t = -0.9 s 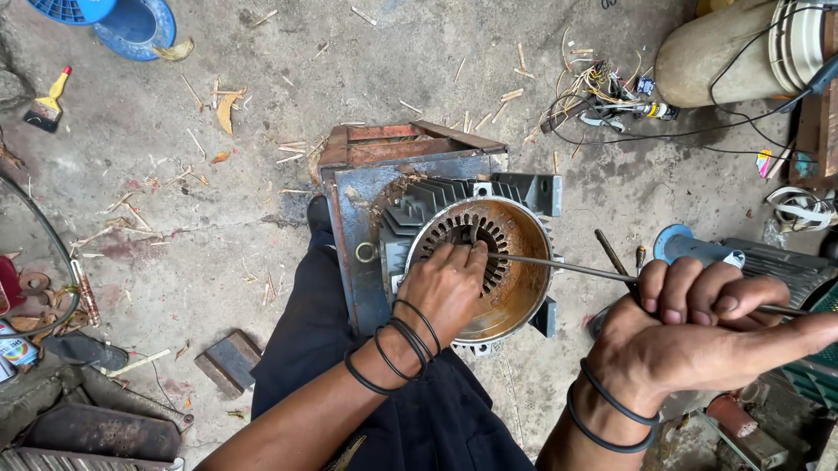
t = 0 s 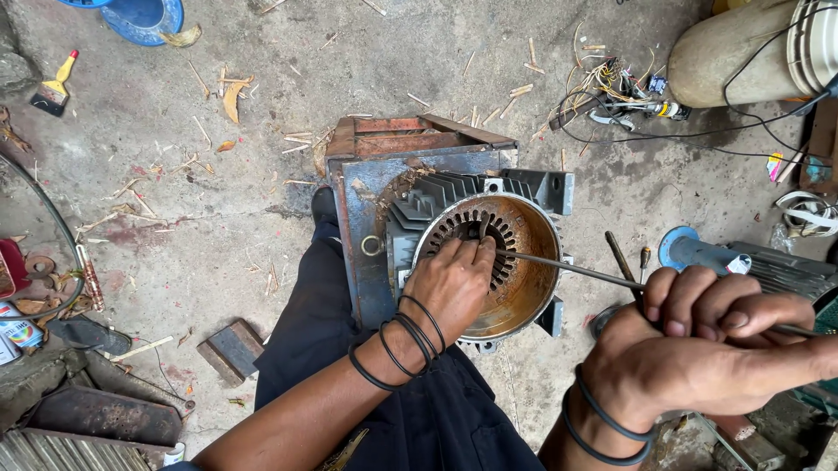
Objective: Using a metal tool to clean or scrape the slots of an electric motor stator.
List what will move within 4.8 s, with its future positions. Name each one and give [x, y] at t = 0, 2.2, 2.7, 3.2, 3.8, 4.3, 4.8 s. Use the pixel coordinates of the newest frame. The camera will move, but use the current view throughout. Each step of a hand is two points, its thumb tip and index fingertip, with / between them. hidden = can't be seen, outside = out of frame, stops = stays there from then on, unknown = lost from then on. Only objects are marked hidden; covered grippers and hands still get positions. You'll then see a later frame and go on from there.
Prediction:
long bent metal scraping rod: [639, 287] [522, 217] [547, 324] [515, 329] [513, 347] outside outside
right hand: outside/[744, 339] [519, 204]/[483, 226] [551, 315]/[505, 305] [512, 330]/[516, 335] [558, 367]/[506, 338] outside outside

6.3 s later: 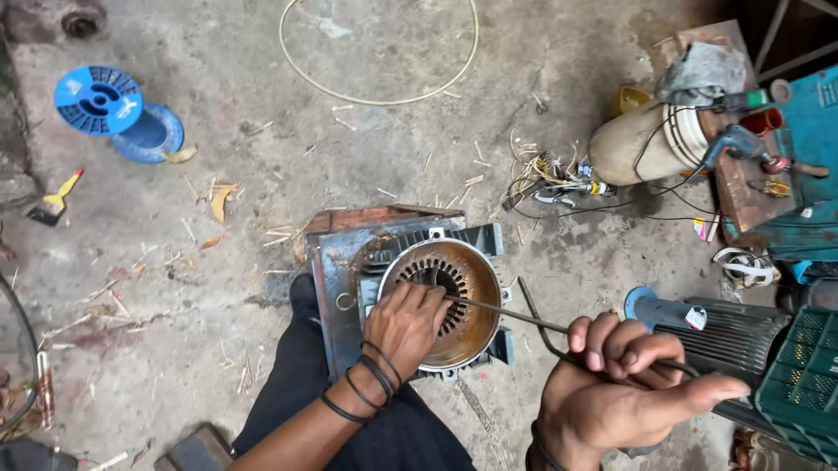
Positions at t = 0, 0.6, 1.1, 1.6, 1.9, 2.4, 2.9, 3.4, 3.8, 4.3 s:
long bent metal scraping rod: [568, 331] [569, 317] [568, 310] [563, 302] [542, 306] [505, 296] [524, 287] [494, 290] [539, 298] [504, 283]
right hand: [739, 413]/[631, 377] [731, 390]/[636, 366] [726, 380]/[638, 356] [718, 361]/[636, 340] [682, 381]/[608, 349] [613, 358]/[562, 333] [645, 345]/[570, 335] [521, 279]/[474, 291] [664, 360]/[581, 353] [520, 267]/[485, 292]

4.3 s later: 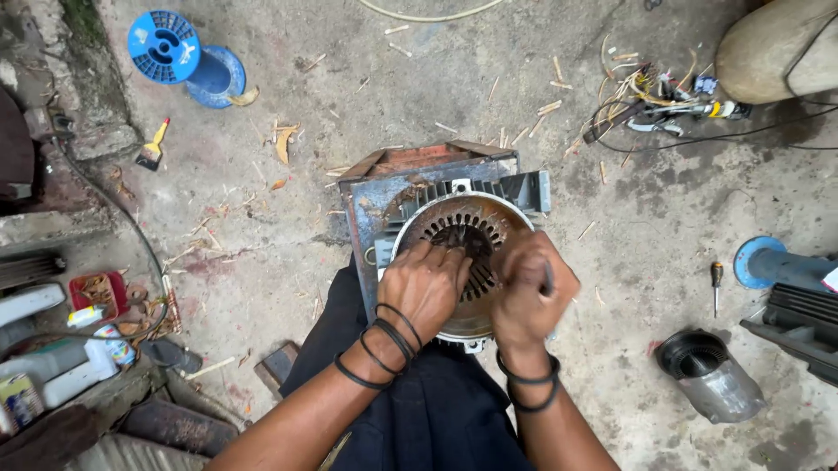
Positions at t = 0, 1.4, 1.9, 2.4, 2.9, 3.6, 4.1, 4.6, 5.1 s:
long bent metal scraping rod: [521, 268] [616, 268] [510, 280] [511, 267] [583, 273] [579, 257] [551, 245] [532, 220] [530, 262]
left hand: [466, 261]/[458, 254] [465, 255]/[461, 247] [455, 255]/[459, 241] [457, 253]/[462, 225] [471, 249]/[465, 236] [472, 243]/[467, 226] stops
right hand: [540, 252]/[499, 275] [812, 302]/[743, 317] [624, 415]/[611, 340] [558, 263]/[525, 284] [782, 384]/[662, 342] [594, 306]/[654, 327] [575, 300]/[617, 312] [670, 287]/[582, 277] [674, 353]/[578, 327]

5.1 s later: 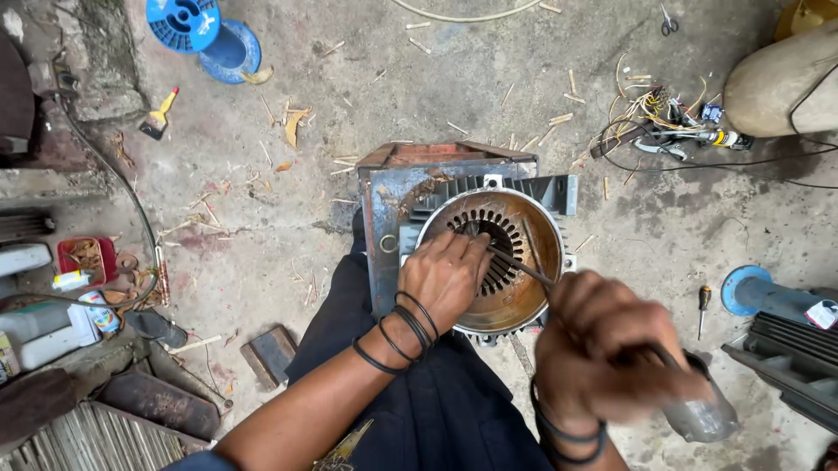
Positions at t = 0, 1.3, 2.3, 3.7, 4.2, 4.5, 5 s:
long bent metal scraping rod: [555, 285] [588, 241] [563, 258] [486, 333] [571, 309] [568, 325] [510, 310]
left hand: [484, 252]/[481, 232] [495, 246]/[478, 260] [497, 244]/[475, 258] [473, 278]/[465, 248] [488, 255]/[484, 239] [488, 258]/[485, 242] [467, 255]/[465, 229]
right hand: [703, 395]/[598, 355] [762, 329]/[633, 331] [725, 365]/[606, 330] outside/[546, 397] [693, 426]/[593, 380] [717, 439]/[610, 377] [618, 406]/[561, 362]

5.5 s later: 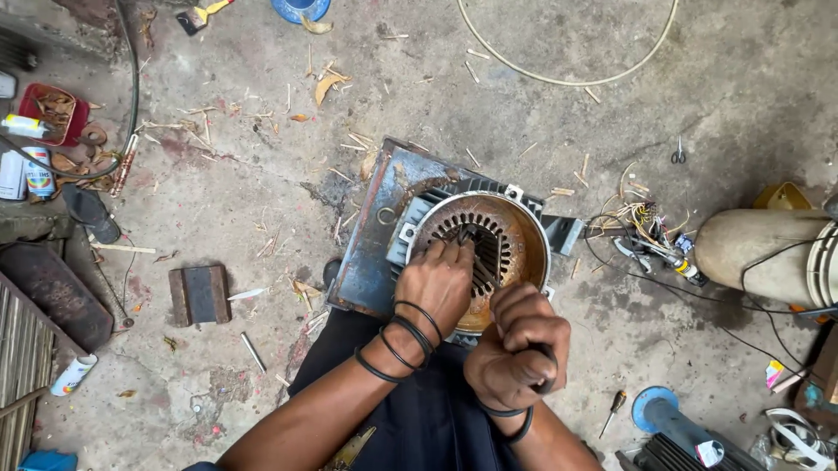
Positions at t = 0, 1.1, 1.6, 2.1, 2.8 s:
long bent metal scraping rod: [504, 290] [490, 254] hidden hidden [498, 280]
left hand: [460, 264]/[461, 240] [468, 253]/[472, 225] [430, 290]/[441, 262] [447, 278]/[456, 257] [469, 262]/[473, 242]
right hand: [551, 374]/[515, 343] [539, 349]/[512, 326] unknown

